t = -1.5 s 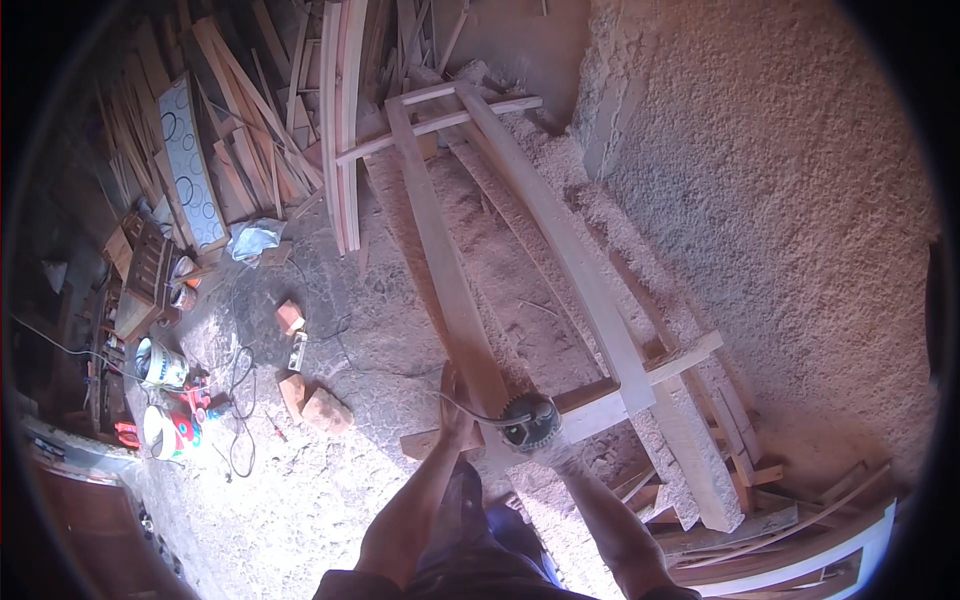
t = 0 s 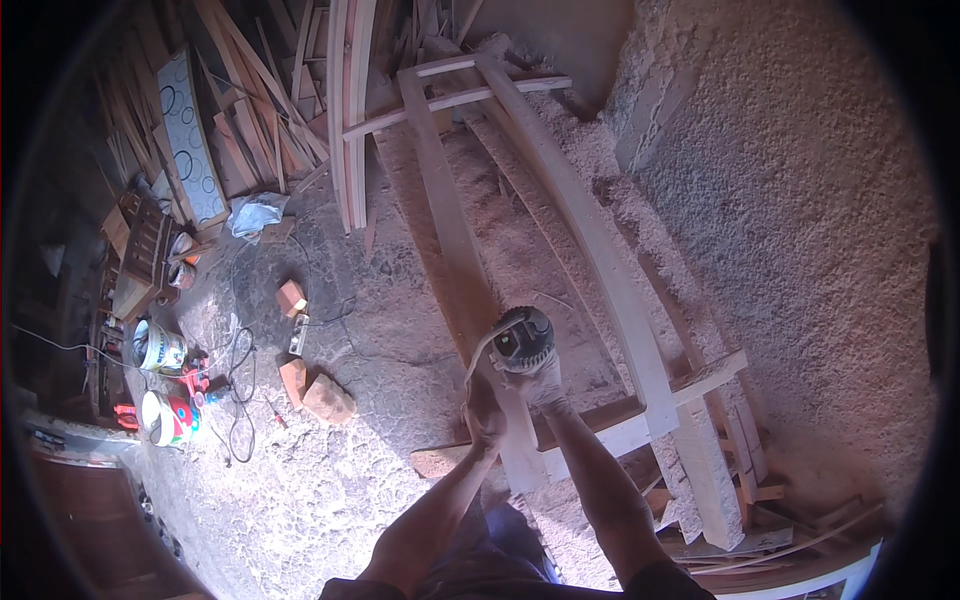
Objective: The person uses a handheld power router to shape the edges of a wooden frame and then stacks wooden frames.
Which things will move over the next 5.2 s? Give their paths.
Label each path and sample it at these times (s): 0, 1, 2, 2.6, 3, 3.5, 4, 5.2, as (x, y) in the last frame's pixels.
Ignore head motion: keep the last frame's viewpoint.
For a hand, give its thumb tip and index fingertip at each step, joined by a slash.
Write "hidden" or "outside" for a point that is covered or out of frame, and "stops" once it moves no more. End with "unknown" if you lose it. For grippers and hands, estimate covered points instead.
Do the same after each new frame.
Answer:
handheld power router: (525, 346) (508, 323) (483, 266) (520, 334) (551, 387) (453, 498) (351, 484) (322, 529)
long rectangular wooden frame: (590, 225) (590, 225) (590, 225) (590, 225) (590, 225) (590, 225) (601, 254) (140, 23)
left hand: (488, 384)/(486, 370) (506, 355)/(490, 302) (485, 292)/(478, 250) (503, 322)/(493, 267) (513, 323)/(521, 305) (524, 155)/(514, 178) (563, 150)/(565, 164) outside
right hand: (496, 375)/(512, 338) (478, 343)/(499, 299) (457, 286)/(483, 241) (493, 381)/(539, 347) (504, 427)/(553, 389) (382, 483)/(435, 484) (297, 452)/(338, 467) (285, 522)/(322, 526)

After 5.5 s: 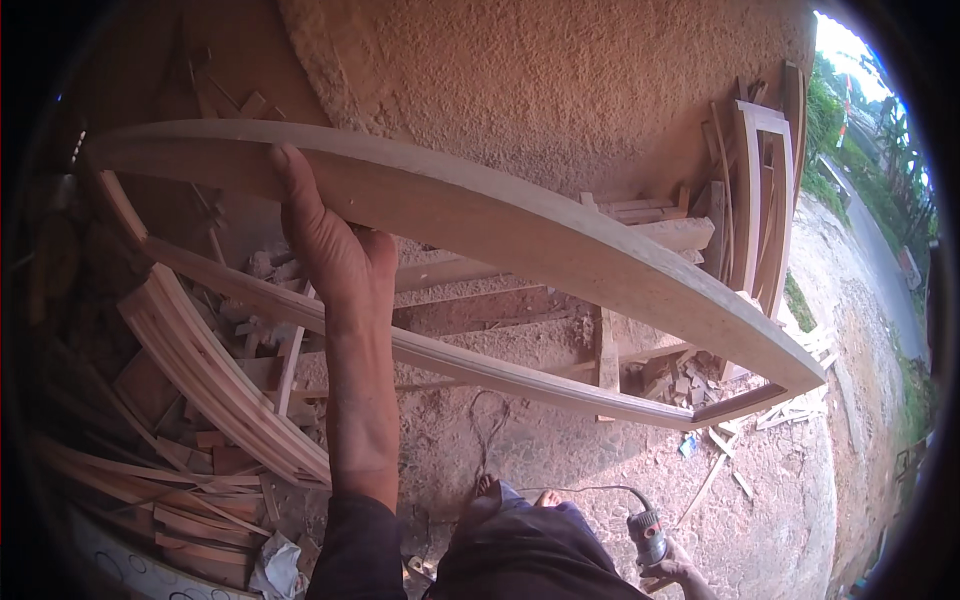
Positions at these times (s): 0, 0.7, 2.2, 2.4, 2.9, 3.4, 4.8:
handheld power router: (648, 541) hidden (635, 473) (575, 496) (562, 507) (554, 533) (655, 516)
long rectangular wooden frame: (450, 206) (106, 370) (145, 407) (149, 396) (167, 386) (198, 410) (221, 453)
left hand: (281, 153)/(305, 133) (211, 212)/(237, 196) (160, 403)/(146, 391) (166, 400)/(145, 382) (181, 387)/(159, 376) (184, 355)/(175, 350) (486, 463)/(481, 460)
right hand: (637, 563)/(643, 547) (601, 506)/(605, 497) (612, 465)/(617, 467) (559, 496)/(564, 491) (556, 538)/(574, 513) (542, 566)/(546, 554) (648, 552)/(645, 544)

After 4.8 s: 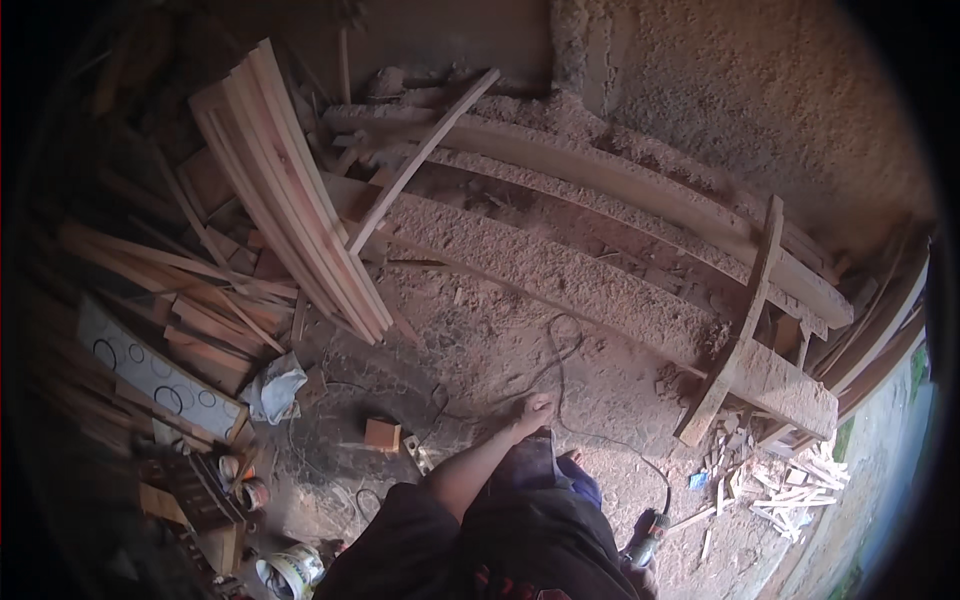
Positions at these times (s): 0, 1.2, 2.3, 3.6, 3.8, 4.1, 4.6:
handheld power router: (645, 540) (583, 401) (465, 471) outside outside outside (419, 585)
rough wooden block: hidden (502, 492) (426, 545) outside outside outside outside
left hand: (548, 403)/(542, 394) (491, 498)/(473, 501) (429, 570)/(415, 555) outside/(386, 599) outside outside outside
right hand: (618, 568)/(620, 558) (585, 439)/(586, 427) (461, 515)/(445, 488) outside/(399, 596) outside/(392, 596) outside/(392, 599) outside/(397, 585)

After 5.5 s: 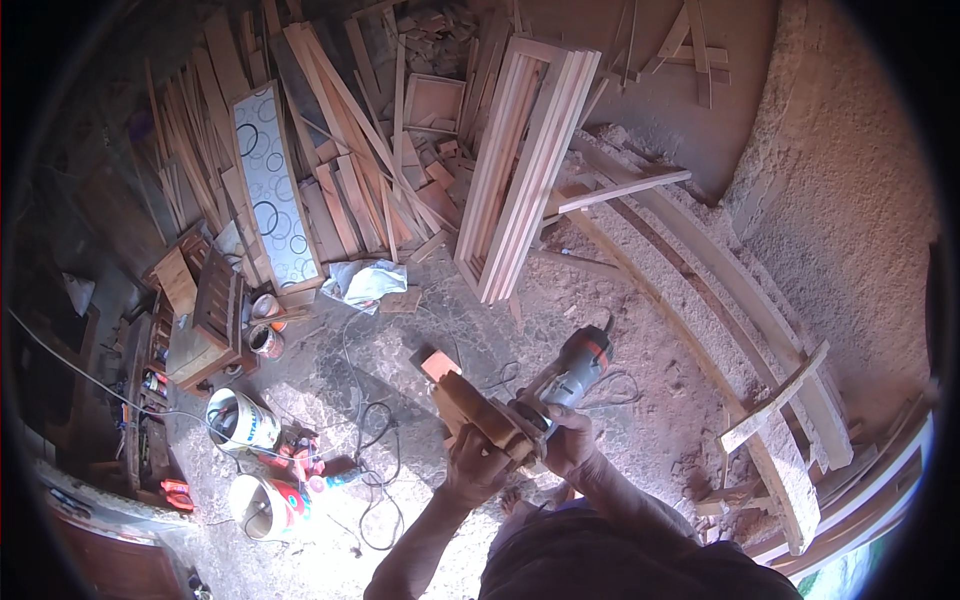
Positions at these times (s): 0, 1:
handheld power router: (566, 381) (630, 432)
rough wooden block: (480, 417) (442, 543)
left hand: (519, 447)/(515, 441) (444, 520)/(421, 508)
right hand: (553, 409)/(526, 398) (628, 447)/(606, 432)

